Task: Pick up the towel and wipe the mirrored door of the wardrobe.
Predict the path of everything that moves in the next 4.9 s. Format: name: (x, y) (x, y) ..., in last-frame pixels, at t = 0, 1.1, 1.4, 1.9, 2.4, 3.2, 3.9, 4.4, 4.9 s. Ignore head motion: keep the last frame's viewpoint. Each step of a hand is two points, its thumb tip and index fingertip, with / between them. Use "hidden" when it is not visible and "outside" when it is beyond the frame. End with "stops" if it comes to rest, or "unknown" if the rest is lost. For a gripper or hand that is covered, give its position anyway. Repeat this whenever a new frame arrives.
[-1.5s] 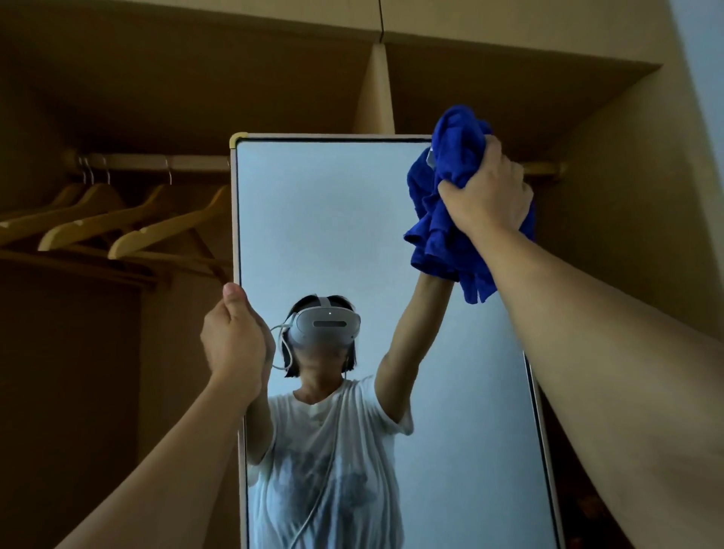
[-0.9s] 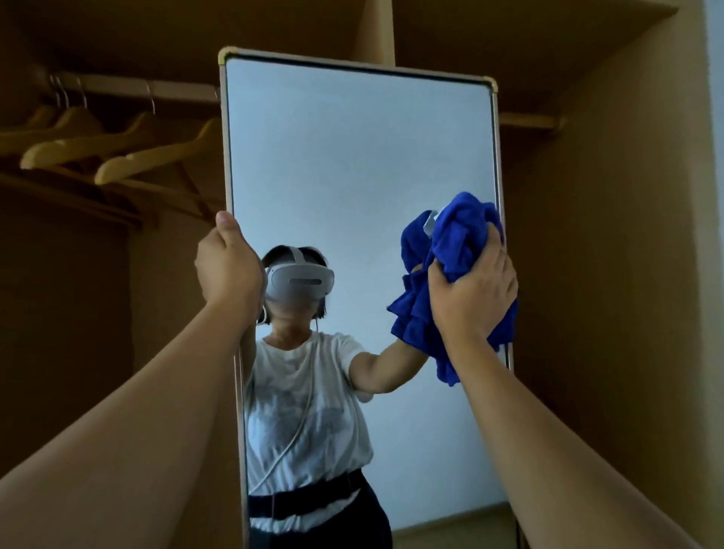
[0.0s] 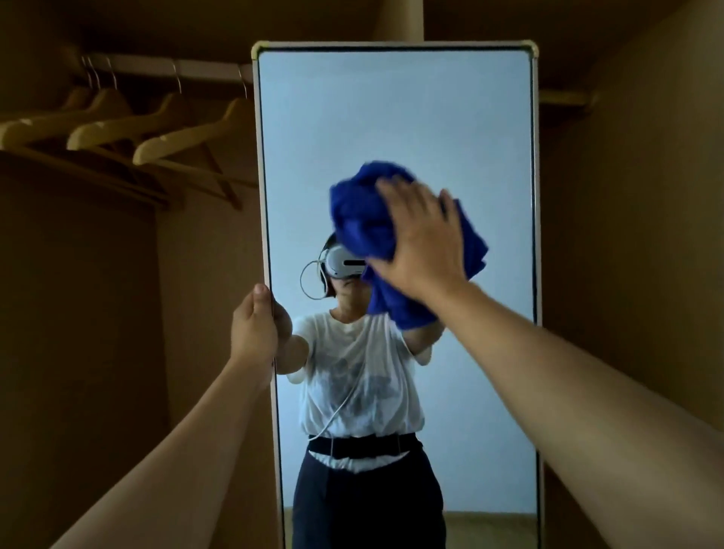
blue towel: (398, 240) (369, 463) (359, 416) (374, 541) (432, 411) (418, 362) (528, 250) (544, 329) (537, 263)
mirrored wardrobe door: (402, 323) (407, 330) (406, 334) (407, 344) (403, 346) (404, 339) (398, 334) (395, 336) (393, 324)
left hand: (257, 282)/(276, 308) (269, 346)/(288, 364) (264, 353)/(296, 373) (257, 355)/(288, 391) (260, 390)/(270, 403) (259, 397)/(283, 431) (262, 348)/(290, 370) (263, 348)/(284, 366) (262, 328)/(288, 333)
right hand: (370, 249)/(385, 181) (353, 491)/(318, 440) (336, 440)/(324, 377) outside/(324, 527) (403, 428)/(396, 372) (389, 377)/(384, 320) (517, 222)/(568, 202) (515, 289)/(509, 287) (514, 223)/(510, 225)

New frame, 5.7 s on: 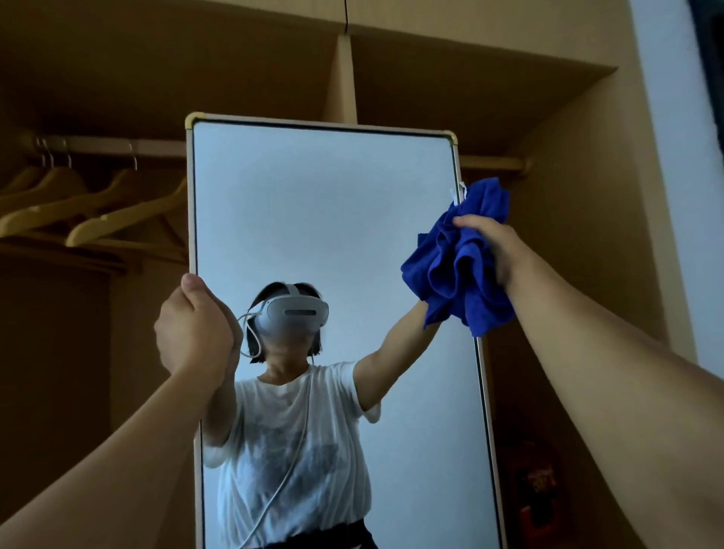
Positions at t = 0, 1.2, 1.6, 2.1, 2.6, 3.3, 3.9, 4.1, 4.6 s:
blue towel: (469, 258) (365, 162) (268, 151) (244, 177) (270, 368) outside outside outside outside
mirrored wardrobe door: (339, 374) (345, 345) (348, 333) (348, 357) (351, 392) (354, 439) (350, 433) (348, 431) (356, 431)
left hand: (175, 278)/(201, 295) (177, 278)/(213, 302) (177, 280)/(212, 309) (179, 281)/(209, 311) (193, 371)/(217, 381) (194, 518)/(229, 523) outside (187, 547)/outside (187, 544)/outside
right hand: (448, 220)/(454, 226) (336, 136)/(349, 101) (221, 122)/(237, 99) (200, 165)/(211, 98) (228, 382)/(239, 318) outside/(393, 482) (492, 547)/(525, 498) outside/(507, 527) outside

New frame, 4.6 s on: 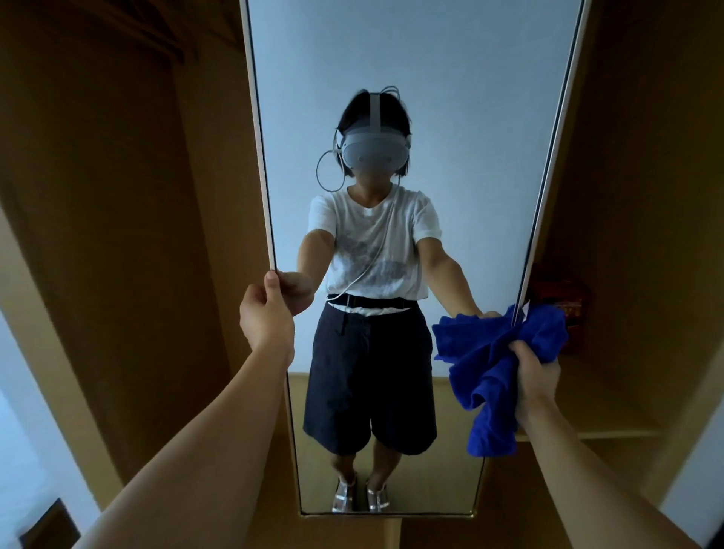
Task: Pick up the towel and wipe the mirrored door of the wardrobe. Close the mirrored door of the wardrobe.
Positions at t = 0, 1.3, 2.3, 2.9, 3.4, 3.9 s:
blue towel: (503, 368) (512, 480) (497, 531) (456, 541) (433, 522) (423, 500)
mirrored wardrobe door: (402, 221) (423, 250) (413, 257) (406, 260) (399, 249) (393, 259)
left hand: (264, 272)/(279, 288) (416, 348)/(411, 349) (477, 439)/(474, 444) (426, 441)/(437, 472) (394, 419)/(402, 435) (381, 412)/(386, 419)
right hand: (504, 346)/(517, 335) (509, 441)/(528, 421) (464, 496)/(480, 476) (416, 505)/(436, 501) (398, 479)/(414, 464) (402, 449)/(425, 428)

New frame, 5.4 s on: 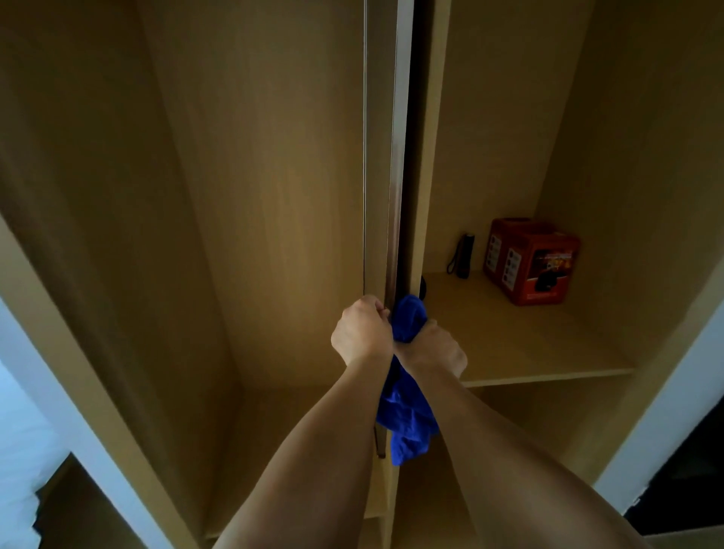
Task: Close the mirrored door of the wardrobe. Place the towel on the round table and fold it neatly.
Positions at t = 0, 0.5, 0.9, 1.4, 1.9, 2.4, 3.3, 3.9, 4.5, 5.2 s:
blue towel: (407, 379) (400, 375) (403, 384) (423, 389) (407, 402) (293, 507) outside hidden hidden hidden
mirrored wardrobe door: (382, 198) (379, 200) (378, 198) (380, 198) (381, 220) (381, 220) hidden hidden hidden hidden
left hand: (377, 308)/(381, 315) (376, 297)/(380, 304) (373, 294)/(380, 299) (377, 292)/(382, 297) (367, 331)/(359, 344) (206, 491)/(222, 488) outside unknown
right hand: (390, 334)/(422, 336) (390, 332)/(416, 333) (379, 340)/(408, 317) (385, 362)/(397, 309) (369, 384)/(372, 339) (254, 526)/(241, 448) outside unknown

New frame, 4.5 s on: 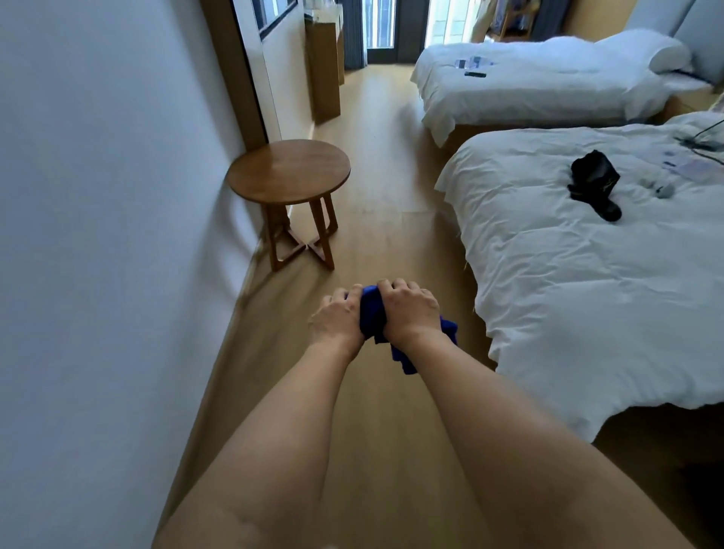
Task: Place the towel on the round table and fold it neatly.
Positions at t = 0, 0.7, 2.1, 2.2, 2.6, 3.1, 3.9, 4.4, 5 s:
blue towel: (394, 326) (353, 210) (373, 125) (368, 121) (352, 108) (337, 102) (311, 115) (302, 134) (304, 157)
left hand: (364, 323)/(359, 282) (333, 210)/(332, 184) (355, 127)/(353, 111) (353, 122)/(350, 107) (337, 112)/(332, 98) (327, 109)/(317, 97) (304, 123)/(293, 118) (304, 139)/(288, 143) (303, 161)/(292, 165)
right hand: (381, 321)/(381, 286) (348, 206)/(348, 185) (366, 124)/(364, 111) (362, 119)/(360, 106) (346, 107)/(341, 96) (330, 101)/(322, 92) (304, 115)/(295, 111) (297, 135)/(288, 133) (304, 153)/(290, 156)

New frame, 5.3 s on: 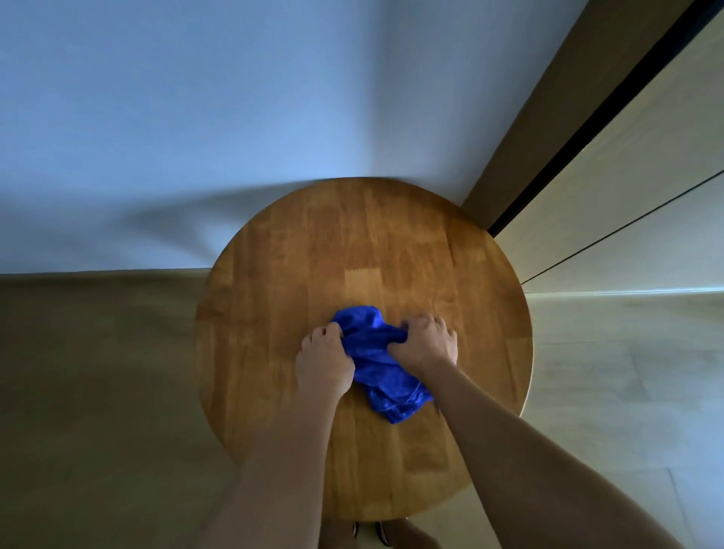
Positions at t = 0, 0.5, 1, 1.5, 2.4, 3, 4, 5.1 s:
blue towel: (380, 362) (387, 364) (389, 356) (409, 362) (368, 342) (379, 334) (361, 366) (372, 324)
left hand: (342, 349)/(340, 329) (368, 340)/(365, 319) (350, 310)/(343, 297) (422, 330)/(398, 280) (330, 309)/(335, 279) (347, 268)/(364, 258) (305, 245)/(312, 270) (352, 292)/(360, 305)
right hand: (395, 340)/(401, 329) (379, 339)/(374, 308) (392, 318)/(398, 327) (412, 255)/(386, 275) (393, 268)/(378, 284) (413, 281)/(413, 241) (397, 334)/(379, 340) (421, 254)/(387, 302)

